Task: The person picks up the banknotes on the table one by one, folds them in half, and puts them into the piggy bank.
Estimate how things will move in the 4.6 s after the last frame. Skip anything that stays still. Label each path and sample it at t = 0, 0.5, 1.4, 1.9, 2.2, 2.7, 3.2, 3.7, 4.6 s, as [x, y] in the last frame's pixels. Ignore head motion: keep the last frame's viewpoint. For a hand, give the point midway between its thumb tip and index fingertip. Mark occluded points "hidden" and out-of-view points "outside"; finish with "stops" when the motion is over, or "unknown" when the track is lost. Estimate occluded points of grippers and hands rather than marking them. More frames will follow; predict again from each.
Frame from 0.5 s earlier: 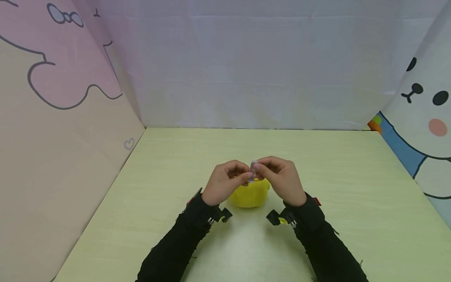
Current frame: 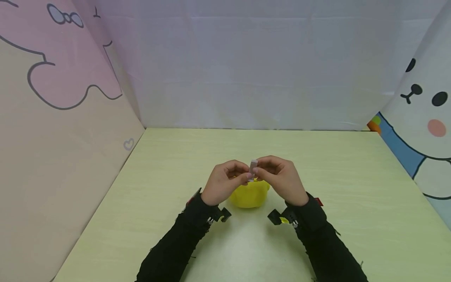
folded purple-grey banknote: [253, 169] [253, 169] [264, 169] [260, 174] [258, 175] [254, 177] stops
left hand: [251, 174] [248, 173] [238, 174] [244, 182] stops
right hand: [253, 168] [254, 167] [265, 168] [260, 173] [258, 174] stops

